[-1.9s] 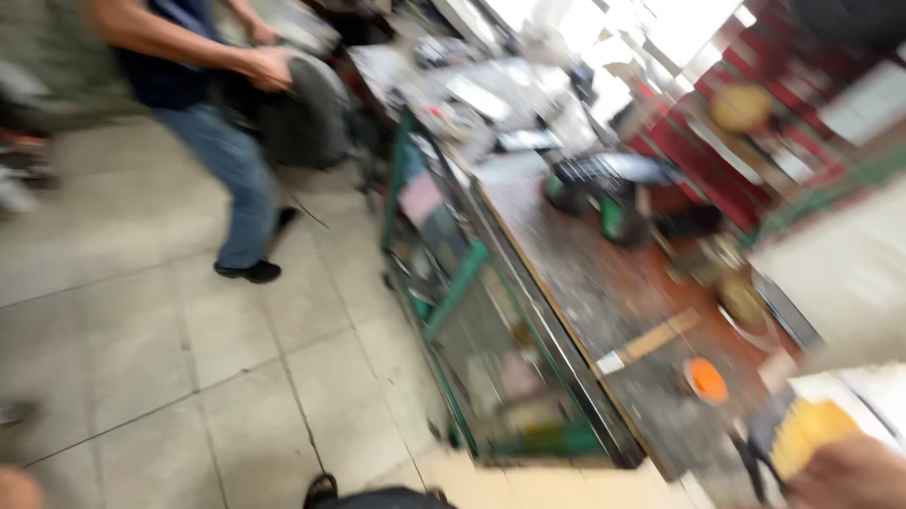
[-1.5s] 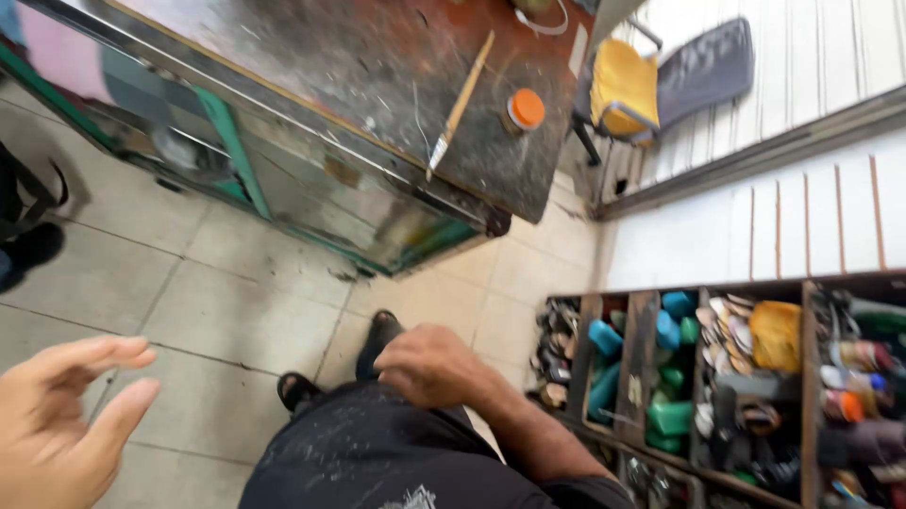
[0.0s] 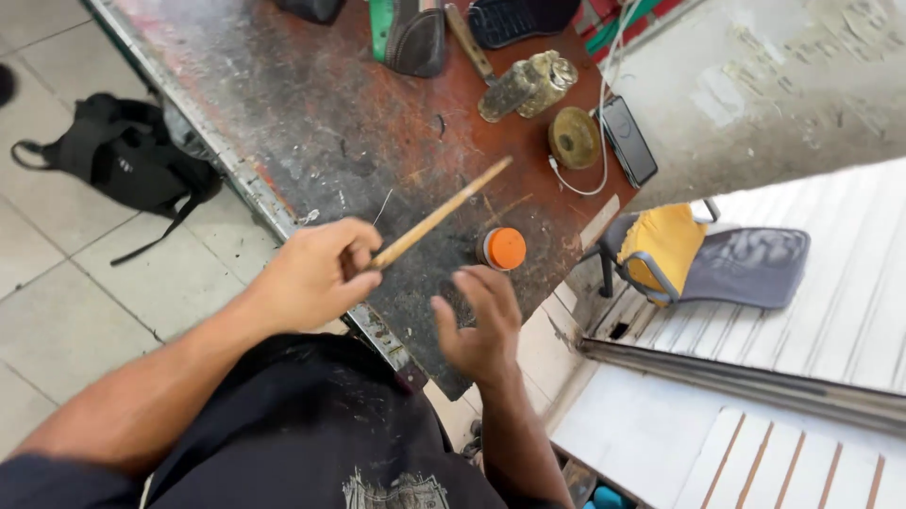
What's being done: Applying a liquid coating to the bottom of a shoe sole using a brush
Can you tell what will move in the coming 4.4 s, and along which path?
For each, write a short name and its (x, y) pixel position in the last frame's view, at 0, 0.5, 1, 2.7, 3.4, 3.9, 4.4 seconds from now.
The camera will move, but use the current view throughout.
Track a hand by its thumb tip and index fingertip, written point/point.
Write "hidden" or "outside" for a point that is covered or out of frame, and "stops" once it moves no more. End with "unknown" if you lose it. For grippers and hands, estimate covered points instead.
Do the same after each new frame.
long wooden-handled brush: (429, 222) (592, 308) (526, 219) hidden (655, 410) (648, 212) (647, 179)
black rubber shoe sole: hidden hidden hidden outside (283, 252) (334, 298) (371, 332)
orange jar lid: (505, 247) (505, 247) (505, 237) (521, 210) stops
small white-rimmed jar: (491, 250) (491, 250) (493, 243) (478, 194) stops
left hand: (371, 275)/(373, 248) (404, 302)/(398, 256) (488, 261)/(509, 200) outside (203, 324)/(174, 241) (268, 392)/(300, 326) (306, 384)/(349, 341)
right hand: (434, 296)/(461, 269) (544, 279)/(539, 295) (481, 248)/(506, 248) (590, 392)/(575, 372) (613, 351)/(578, 330) (525, 202)/(527, 193) (513, 189)/(513, 183)

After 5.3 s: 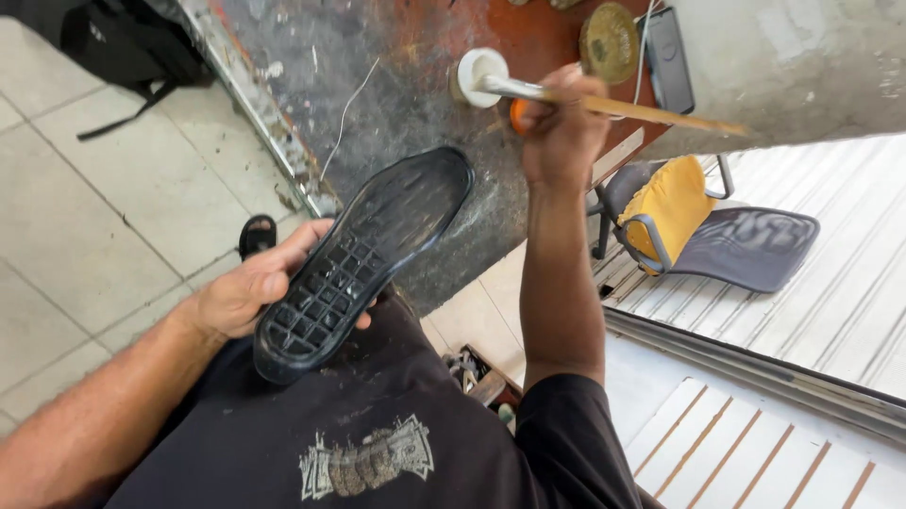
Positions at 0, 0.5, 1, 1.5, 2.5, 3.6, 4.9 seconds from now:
long wooden-handled brush: (616, 107) (592, 252) (558, 250) (581, 252) (566, 255) (591, 244) (575, 250)
black rubber shoe sole: (364, 257) (363, 257) (356, 254) (357, 253) (357, 252) (355, 248) (345, 247)
left hand: (280, 285)/(358, 240) (298, 282)/(363, 214) (299, 279)/(356, 220) (304, 282)/(342, 192) (307, 267)/(342, 195) (299, 259)/(339, 191) (289, 240)/(340, 188)
right hand: (563, 72)/(559, 95) (467, 195)/(479, 194) (448, 182)/(455, 187) (465, 164)/(472, 172) (447, 170)/(457, 179) (495, 156)/(504, 164) (456, 170)/(470, 176)

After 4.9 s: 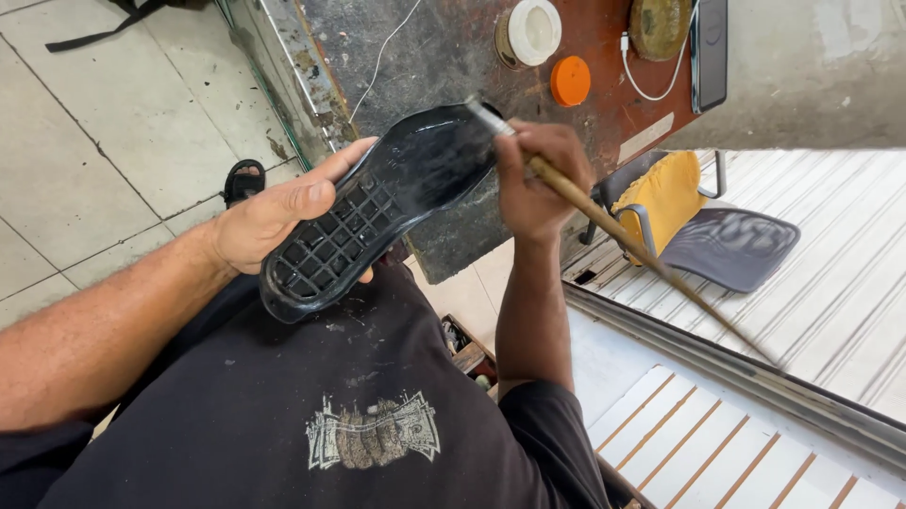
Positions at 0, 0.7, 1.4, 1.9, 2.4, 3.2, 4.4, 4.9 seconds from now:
long wooden-handled brush: (620, 233) (752, 77) (685, 69) (610, 175) (602, 205) (612, 233) (585, 225) (627, 241)
black rubber shoe sole: (379, 205) (403, 199) (401, 192) (395, 181) (395, 178) (392, 177) stops
left hand: (328, 191)/(374, 141) (309, 166)/(409, 164) (306, 198)/(385, 160) (314, 180)/(385, 154) (317, 176)/(380, 160) (306, 159)/(366, 150) (296, 138)/(381, 157) (290, 141)/(374, 149)
right hand: (504, 135)/(518, 144) (585, 50)/(587, 37) (620, 32)/(617, 46) (454, 148)/(471, 140) (459, 136)/(469, 141) (531, 114)/(541, 123) (460, 131)/(466, 144) (553, 111)/(560, 122)

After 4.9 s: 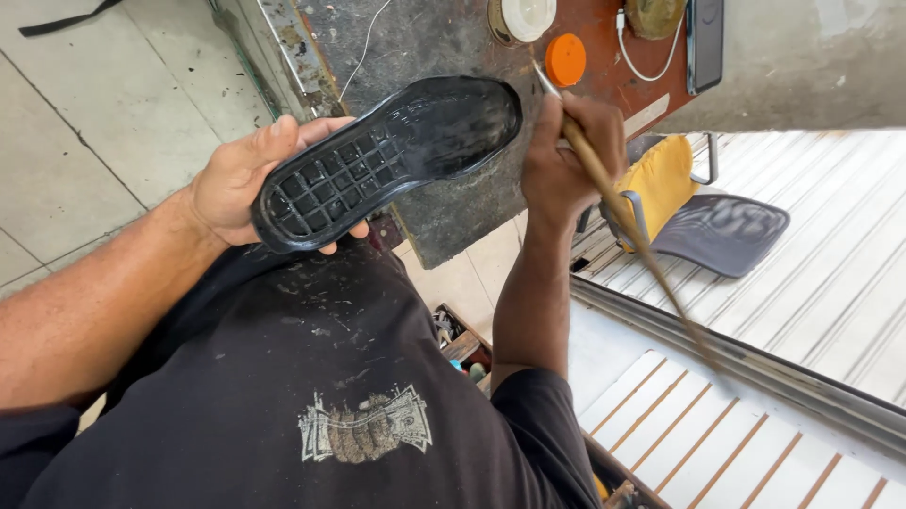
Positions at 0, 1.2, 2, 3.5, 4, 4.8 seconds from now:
long wooden-handled brush: (630, 226) (731, 43) (610, 184) (640, 151) (585, 205) (621, 152)
black rubber shoe sole: (388, 158) (408, 148) (403, 143) (399, 135) stops
left hand: (287, 122)/(373, 133) (301, 130)/(363, 128) (308, 110)/(358, 117) (293, 76)/(385, 127) (291, 79)/(385, 128) (286, 68)/(390, 131)
right hand: (556, 93)/(563, 104) (607, 18)/(611, 8) (436, 124)/(452, 119) (459, 97)/(467, 105) (447, 109)/(456, 125) (484, 77)/(491, 83)

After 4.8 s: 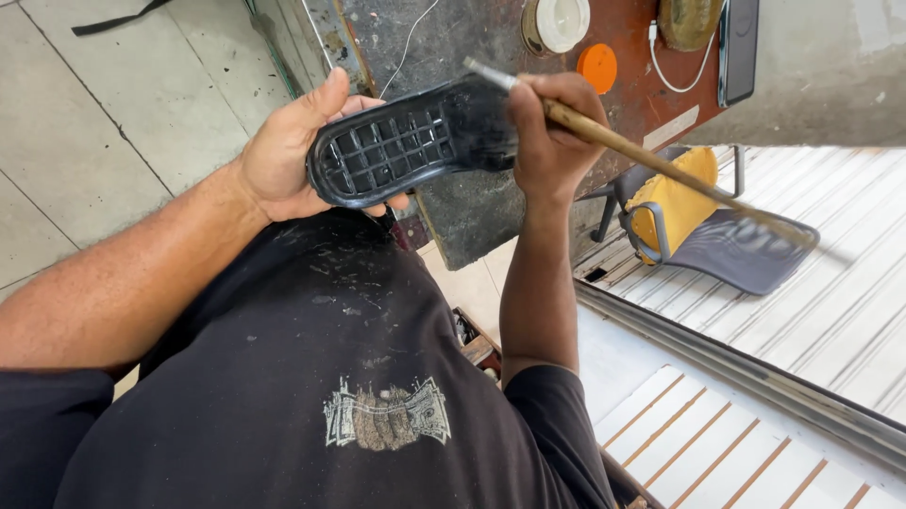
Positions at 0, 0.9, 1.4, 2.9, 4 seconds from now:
long wooden-handled brush: (654, 163) (787, 14) (751, 26) (575, 260) (701, 187)
black rubber shoe sole: (436, 137) (467, 148) (504, 157) (491, 131) (518, 146)
left hand: (338, 73)/(429, 135) (389, 188)/(380, 121) (423, 224)/(414, 130) (425, 200)/(379, 80) (443, 207)/(400, 92)
right hand: (521, 85)/(529, 91) (603, 26)/(612, 9) outside/(647, 7) (486, 140)/(495, 149) (567, 118)/(575, 126)

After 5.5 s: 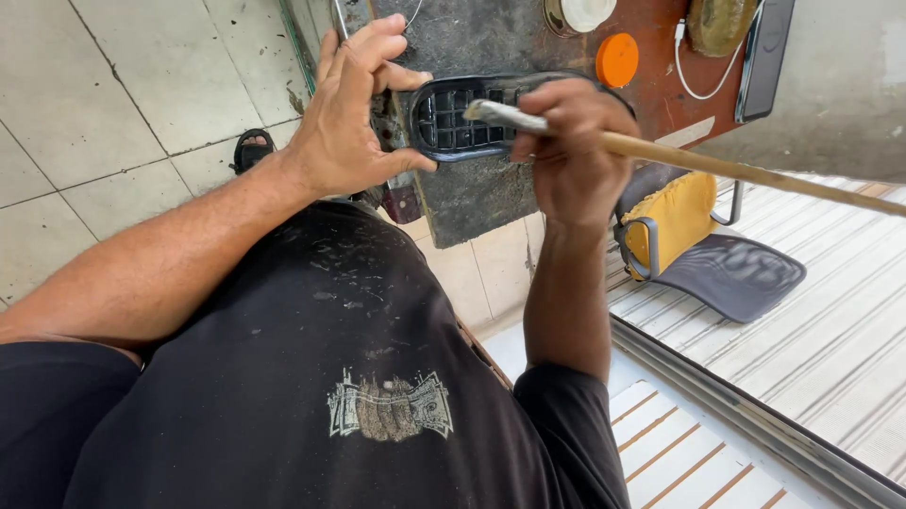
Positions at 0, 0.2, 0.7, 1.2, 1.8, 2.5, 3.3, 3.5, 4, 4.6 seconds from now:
long wooden-handled brush: (694, 161) (670, 153) (636, 219) (645, 236) (884, 161) (822, 296) (820, 220) (844, 153) (818, 129) (803, 175)
black rubber shoe sole: (517, 116) (519, 117) (517, 118) (517, 115) (526, 139) (340, 225) (391, 217) (403, 204) (396, 209) (339, 203)
left hand: (436, 176)/(399, 46) (434, 178)/(397, 46) (431, 177)/(397, 49) (433, 178)/(397, 49) (462, 130)/outside outside/(474, 34) outside outside outside/(473, 3) outside
right hand: (570, 109)/(550, 132) (479, 118)/(499, 104) (472, 107)/(485, 116) (499, 102)/(505, 112) (578, 86)/(641, 61) (599, 57)/(584, 95) (548, 119)/(561, 163) (521, 139)/(538, 174) (608, 27)/(635, 50) (551, 45)/(562, 54)

